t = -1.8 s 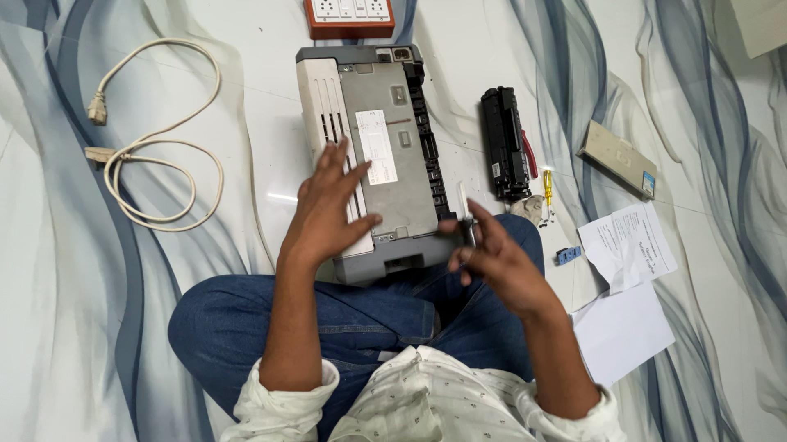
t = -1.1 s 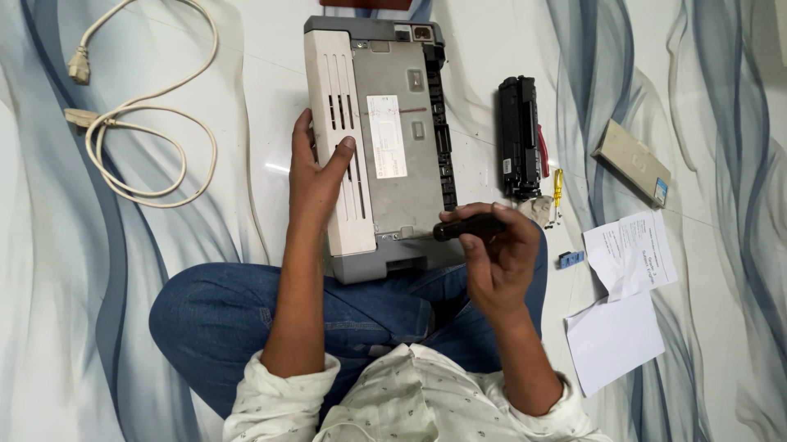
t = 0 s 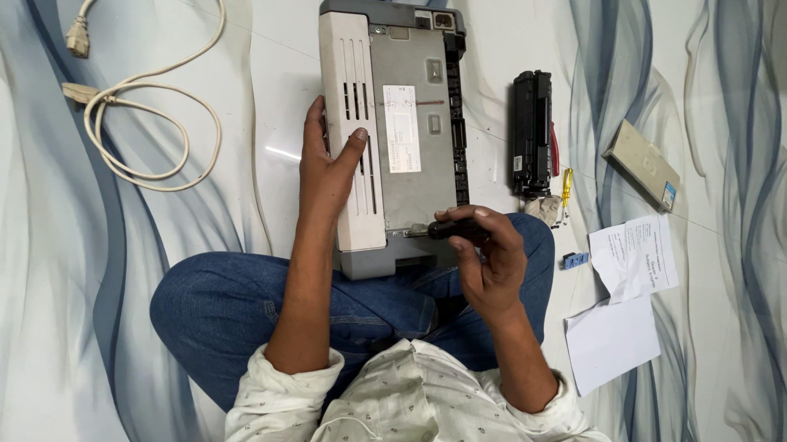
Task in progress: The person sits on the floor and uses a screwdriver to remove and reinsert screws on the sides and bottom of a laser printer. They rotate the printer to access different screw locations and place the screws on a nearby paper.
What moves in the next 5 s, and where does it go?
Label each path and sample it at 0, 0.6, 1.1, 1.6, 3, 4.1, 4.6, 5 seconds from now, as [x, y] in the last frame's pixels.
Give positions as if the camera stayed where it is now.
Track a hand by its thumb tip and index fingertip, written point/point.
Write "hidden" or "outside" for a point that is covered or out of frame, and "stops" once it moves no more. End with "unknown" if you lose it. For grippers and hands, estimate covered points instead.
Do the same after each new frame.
left hand: [365, 131]/[323, 96] [364, 132]/[323, 98] [364, 131]/[322, 97] [364, 131]/[322, 97] [362, 132]/[320, 98] [352, 131]/[322, 101] [347, 137]/[321, 107] [347, 135]/[320, 105]
right hand: [452, 239]/[476, 214] [457, 243]/[455, 221] [461, 242]/[462, 216] [466, 238]/[471, 210] [434, 243]/[452, 217] [435, 236]/[450, 208] [460, 253]/[475, 228] [447, 241]/[477, 213]

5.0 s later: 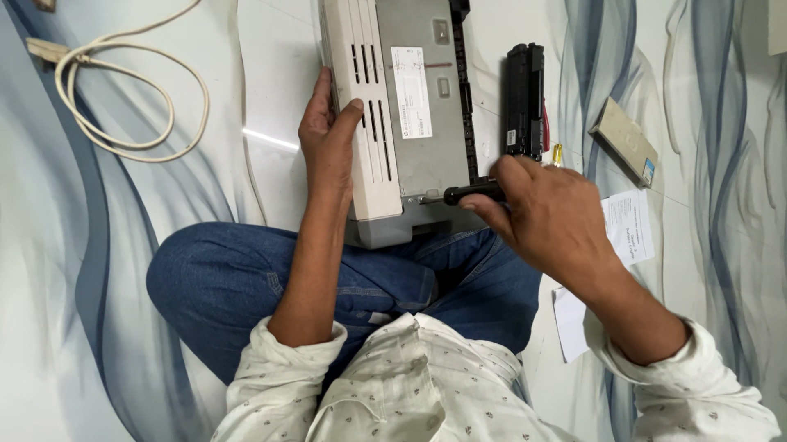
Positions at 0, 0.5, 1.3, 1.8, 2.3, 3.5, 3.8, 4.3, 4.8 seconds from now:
right hand: [468, 207]/[497, 180] [471, 207]/[506, 193] [464, 195]/[507, 189] [474, 195]/[473, 166] [465, 197]/[479, 170] [448, 201]/[454, 174] [450, 196]/[456, 163] [446, 212]/[449, 175] [445, 214]/[458, 194]

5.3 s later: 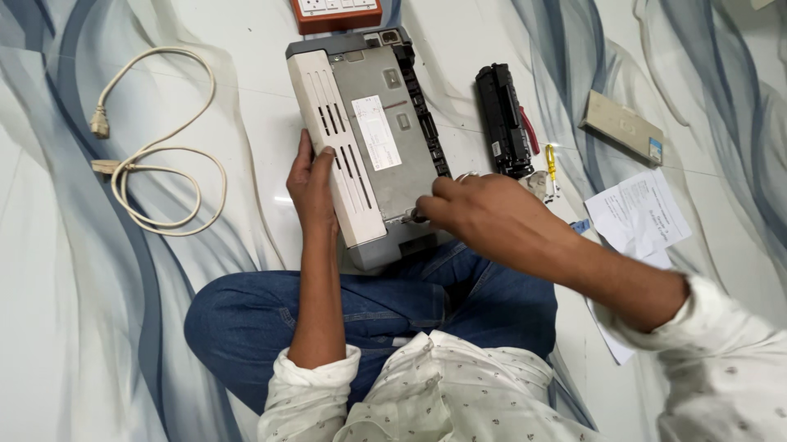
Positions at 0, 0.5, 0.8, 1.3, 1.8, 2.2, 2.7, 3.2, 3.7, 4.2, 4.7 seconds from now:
grey and white laser printer: [373, 146] [373, 146] [372, 144] [368, 153] [382, 145] [381, 137] [394, 156] [399, 152] [386, 148] [392, 150] [389, 143]
black-handled screwdriver: [417, 216] [455, 201] [474, 193] [502, 181] [469, 225] [411, 266] [415, 244] [519, 191] [488, 181] [491, 180] [494, 174]
left hand: [328, 150]/[308, 133] [323, 147]/[308, 134] [322, 147]/[306, 133] [335, 157]/[302, 139] [346, 136]/[324, 114] [356, 87]/[348, 67] [398, 96]/[397, 63] [280, 166]/[251, 134] [330, 238]/[293, 174] [349, 223]/[292, 150] [266, 163]/[272, 147]
right hand: [439, 225]/[439, 211] [439, 221]/[444, 218] [432, 225]/[440, 225] [485, 190]/[487, 184] [459, 229]/[448, 217] [397, 273]/[400, 227] [407, 255]/[399, 243] [507, 175]/[509, 171] [462, 195]/[476, 172] [468, 180]/[475, 174] [472, 174]/[477, 162]

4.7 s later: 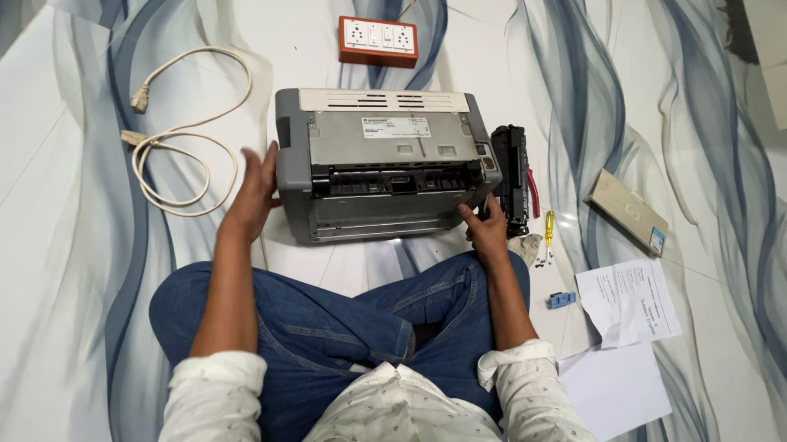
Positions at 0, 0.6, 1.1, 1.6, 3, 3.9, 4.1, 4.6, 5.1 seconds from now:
grey and white laser printer: [384, 162] [390, 160] [389, 162] [387, 171] [378, 209] [370, 207] [362, 207] [378, 192] [378, 192]
black-handled screwdriver: [483, 211] [488, 212] [486, 213] [486, 215] [484, 211] [481, 212] [478, 216] [543, 295] [536, 314]
left hand: [252, 153]/[272, 146] [292, 106]/[305, 100] [290, 118]/[305, 108] [291, 110]/[305, 120] [286, 180]/[282, 188] [265, 136]/[249, 135] [264, 133]/[256, 128] [546, 289]/[553, 281] [566, 293]/[553, 288]
right hand: [460, 206]/[469, 196] [465, 205]/[474, 196] [463, 211]/[473, 203] [463, 210]/[476, 197] [461, 212]/[481, 196] [457, 210]/[476, 202] [458, 216]/[472, 216] [537, 294]/[547, 290] [561, 250]/[563, 246]

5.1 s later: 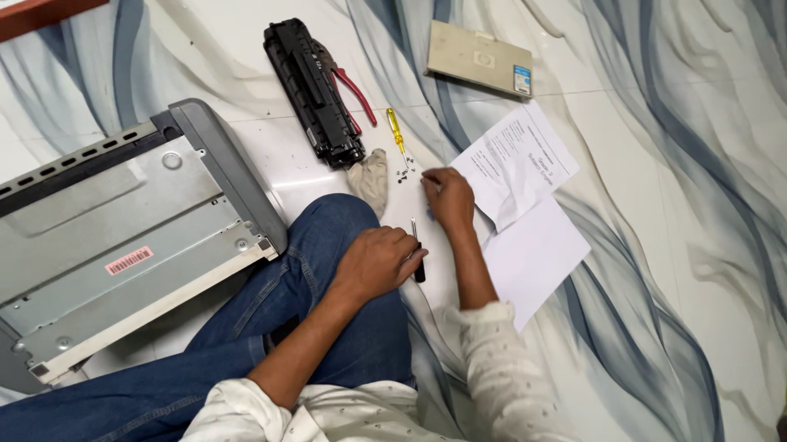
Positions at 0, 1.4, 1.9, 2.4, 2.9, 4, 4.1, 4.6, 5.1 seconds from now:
small screw: hidden [302, 302] [265, 252] [204, 161] [200, 154] [230, 174] [230, 174] [229, 177] [221, 168]
left hand: [423, 256]/[408, 255] [286, 321]/[287, 312] [209, 279]/[207, 258] [185, 204]/[121, 154] [181, 197]/[118, 148] [206, 187]/[160, 173] [215, 185]/[166, 172] [223, 182]/[181, 170] [214, 172]/[170, 164]
right hand: [425, 183]/[427, 176] [318, 294]/[311, 295] [278, 246]/[274, 240] [215, 164]/[212, 155] [206, 159]/[207, 148] [234, 172]/[248, 172] [233, 171]/[247, 171] [296, 179]/[293, 168] [428, 301]/[445, 292]

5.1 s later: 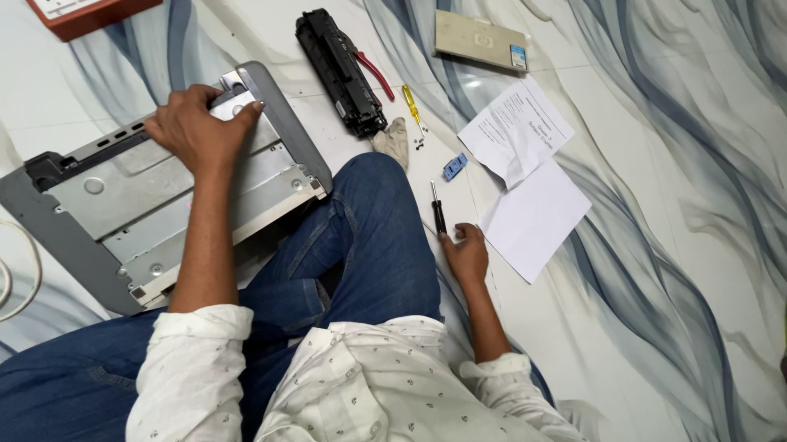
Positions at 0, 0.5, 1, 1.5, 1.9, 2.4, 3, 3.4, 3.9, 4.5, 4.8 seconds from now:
black-handled screwdriver: [438, 212] [436, 203] [331, 93] [280, 97] [270, 97] [258, 99] [259, 101] [246, 97] [229, 88] [247, 94] [239, 87]
right hand: [443, 236]/[457, 229] [447, 210]/[449, 210] [334, 99]/[346, 70] [288, 103]/[294, 76] [279, 105]/[277, 75] [257, 102]/[245, 60] [258, 102]/[251, 54] [239, 98]/[219, 49] [220, 91]/[193, 41] [234, 88]/[235, 57] [229, 81]/[224, 42]

